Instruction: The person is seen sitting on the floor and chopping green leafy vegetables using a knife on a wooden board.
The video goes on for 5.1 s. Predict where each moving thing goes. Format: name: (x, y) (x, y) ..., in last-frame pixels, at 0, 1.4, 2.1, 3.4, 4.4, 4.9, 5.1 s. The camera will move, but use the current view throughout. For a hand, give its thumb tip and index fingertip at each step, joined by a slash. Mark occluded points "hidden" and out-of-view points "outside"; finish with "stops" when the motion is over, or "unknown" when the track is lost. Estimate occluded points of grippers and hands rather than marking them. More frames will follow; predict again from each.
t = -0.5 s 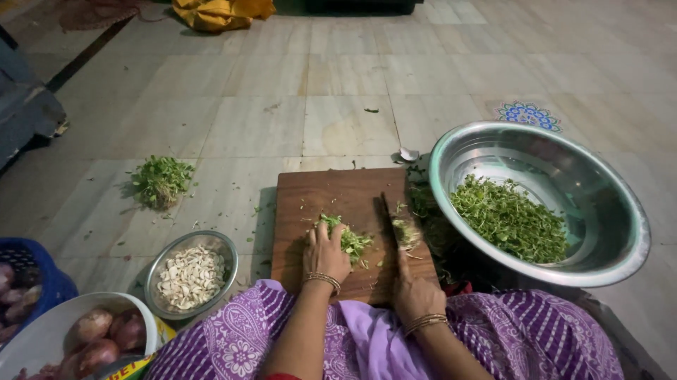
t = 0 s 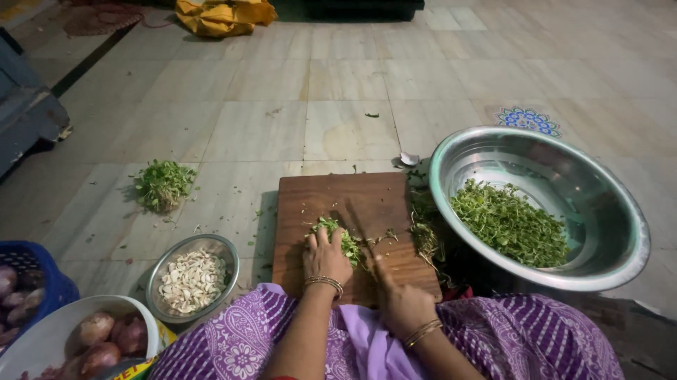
wooden-handled kitchen knife: (366, 245) (350, 240) (408, 221) (409, 229) stops
bunch of leafy greens: (341, 241) (334, 237) (338, 238) (334, 235) (344, 229) (335, 224) (351, 227)
left hand: (343, 258)/(340, 230) (343, 249)/(341, 228) (355, 258)/(344, 228) (353, 257)/(341, 221) (347, 256)/(339, 214) (347, 249)/(335, 216) (337, 253)/(345, 221)
right hand: (387, 288)/(389, 251) (367, 292)/(366, 256) (405, 265)/(414, 237) (398, 260)/(405, 264) (378, 275)/(379, 267) stops

